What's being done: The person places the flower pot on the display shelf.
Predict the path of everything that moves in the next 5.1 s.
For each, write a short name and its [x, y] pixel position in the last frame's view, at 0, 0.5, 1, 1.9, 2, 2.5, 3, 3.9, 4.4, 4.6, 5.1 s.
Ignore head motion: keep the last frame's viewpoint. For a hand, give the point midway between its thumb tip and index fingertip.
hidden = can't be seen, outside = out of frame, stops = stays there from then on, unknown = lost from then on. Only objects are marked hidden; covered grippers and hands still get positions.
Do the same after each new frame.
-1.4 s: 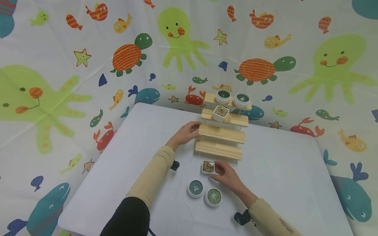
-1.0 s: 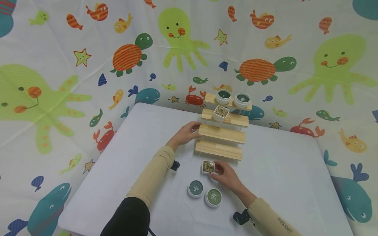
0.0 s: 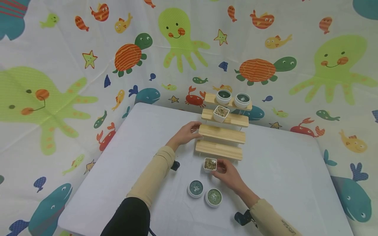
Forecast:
square white pot with brownish plant: [210, 165] [215, 156] [223, 145] [235, 129] [237, 128] [240, 122] [241, 119] stops
right hand: [210, 167] [215, 159] [223, 147] [236, 131] [236, 130] [240, 125] [241, 121] stops

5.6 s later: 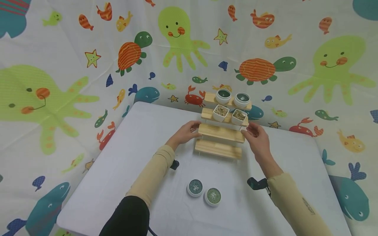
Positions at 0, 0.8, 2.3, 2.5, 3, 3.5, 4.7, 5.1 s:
right hand: [244, 126] [239, 139] [222, 179] [220, 182] [216, 190] [214, 196] stops

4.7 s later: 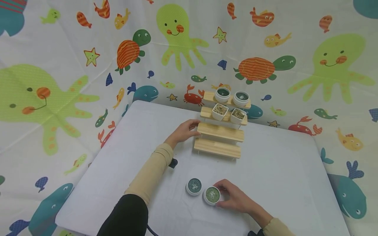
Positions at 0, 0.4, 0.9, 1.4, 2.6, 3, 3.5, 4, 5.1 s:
round white pot with light green plant: [212, 195] [213, 193] [217, 180] [219, 167] [223, 143] [223, 138] [219, 133] [218, 130] [215, 130]
right hand: [212, 197] [213, 195] [216, 182] [218, 169] [223, 145] [221, 141] [217, 135] [216, 132] [213, 133]

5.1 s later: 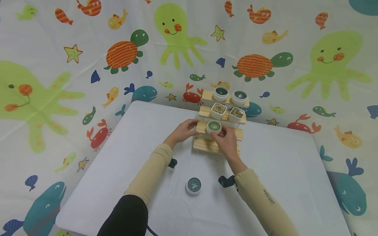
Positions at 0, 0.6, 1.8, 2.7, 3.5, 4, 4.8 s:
right hand: [211, 130] [214, 131] [214, 154] [205, 169] [198, 182] [196, 187] [193, 187]

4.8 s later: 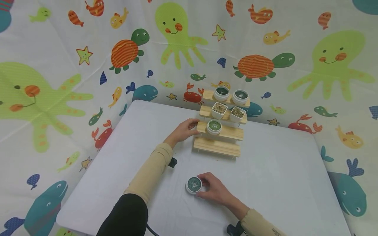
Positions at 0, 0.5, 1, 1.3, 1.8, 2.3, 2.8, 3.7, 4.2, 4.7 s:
round white pot with dark green plant: [194, 185] [193, 185] [197, 178] [201, 173] [207, 163] [215, 152] [222, 144] [233, 135] stops
right hand: [193, 187] [192, 188] [195, 180] [200, 175] [206, 165] [213, 154] [220, 146] [231, 136] [233, 134] [232, 134]

